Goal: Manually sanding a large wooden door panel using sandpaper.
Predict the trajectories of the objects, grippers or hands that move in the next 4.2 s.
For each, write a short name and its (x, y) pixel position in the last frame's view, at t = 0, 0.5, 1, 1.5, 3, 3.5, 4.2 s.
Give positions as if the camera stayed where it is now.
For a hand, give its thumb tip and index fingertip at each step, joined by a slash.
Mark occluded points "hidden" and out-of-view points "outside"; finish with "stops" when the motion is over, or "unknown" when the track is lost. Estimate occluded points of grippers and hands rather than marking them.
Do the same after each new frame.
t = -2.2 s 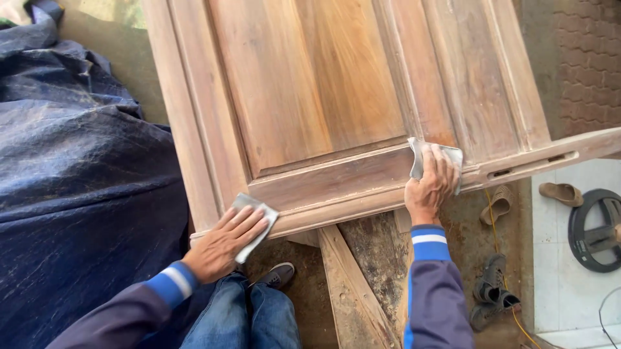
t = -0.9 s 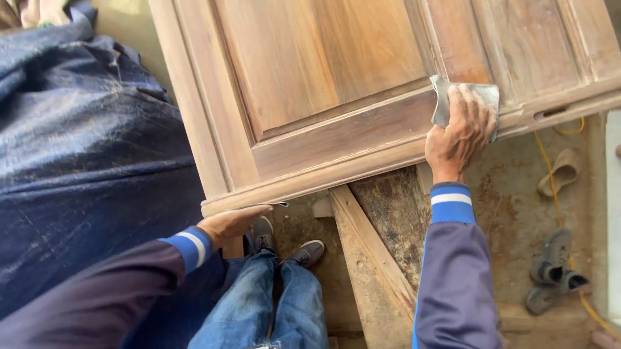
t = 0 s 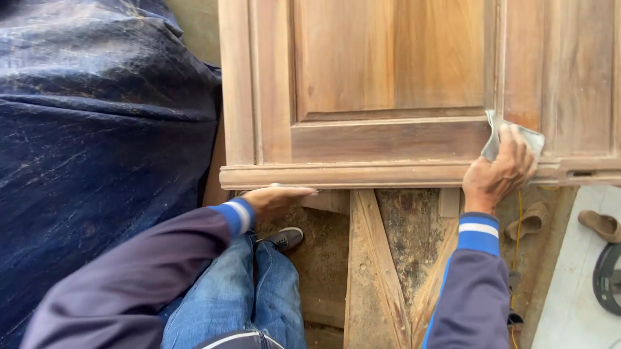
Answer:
folded gray sandpaper: (281, 186) (301, 186) (237, 155) (316, 157) (417, 143) (508, 141) (509, 113)
folded gray sandpaper: (513, 142) (512, 139) (522, 198) (524, 179) (427, 186) (512, 186) (509, 186)
left hand: (275, 200)/(296, 192) (288, 202)/(309, 186) (214, 171)/(236, 129) (307, 182)/(333, 161) (401, 167)/(443, 158) (474, 180)/(524, 161) (475, 124)/(521, 111)
right hand: (492, 154)/(499, 126) (494, 150)/(499, 128) (508, 188)/(531, 175) (490, 173)/(501, 168) (416, 174)/(444, 164) (486, 177)/(515, 164) (487, 188)/(521, 175)

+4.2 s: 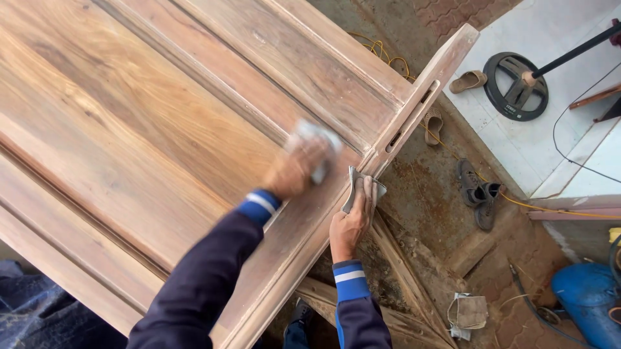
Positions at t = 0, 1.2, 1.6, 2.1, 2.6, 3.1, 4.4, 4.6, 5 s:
folded gray sandpaper: (316, 147) (330, 160) (333, 149) (322, 170) (340, 148) (230, 80) (303, 126) (319, 147) (265, 269)
folded gray sandpaper: (363, 191) (361, 189) (361, 191) (359, 190) (362, 192) (361, 190) (361, 191) (361, 191) (367, 149)
left hand: (307, 170)/(321, 141) (325, 181)/(337, 153) (322, 164)/(341, 141) (332, 192)/(345, 165) (344, 175)/(358, 149) (254, 107)/(257, 76) (309, 151)/(315, 124) (326, 170)/(329, 138) (261, 295)/(278, 266)
right hand: (354, 203)/(360, 179) (350, 207)/(359, 180) (350, 207)/(359, 181) (350, 199)/(359, 178) (346, 198)/(359, 179) (352, 195)/(359, 178) (351, 196)/(359, 181) (351, 199)/(358, 180) (360, 160)/(360, 151)

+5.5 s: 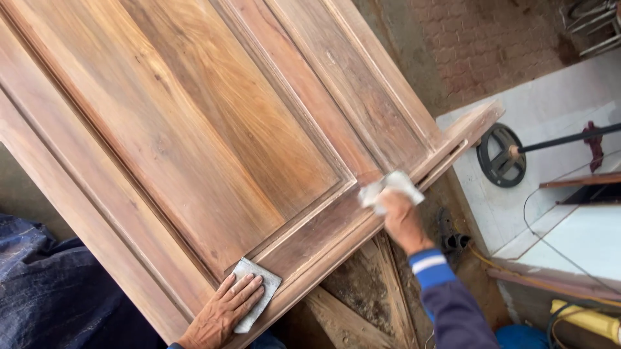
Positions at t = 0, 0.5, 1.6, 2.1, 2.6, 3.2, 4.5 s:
folded gray sandpaper: (252, 292) (253, 288) (362, 173) (357, 150) (344, 148) (197, 330) (253, 287)
folded gray sandpaper: (391, 192) (363, 198) (414, 182) (414, 180) (414, 183) (271, 289) (371, 213)
left hand: (243, 312)/(262, 287) (244, 313)/(262, 283) (343, 180)/(366, 162) (346, 171)/(362, 145) (346, 178)/(357, 151) outside/(215, 324) (250, 312)/(268, 284)
right hand: (381, 200)/(380, 209) (361, 200)/(357, 203) (410, 185)/(409, 177) (410, 185)/(410, 177) (408, 187)/(409, 181) (262, 300)/(264, 292) (352, 225)/(344, 214)

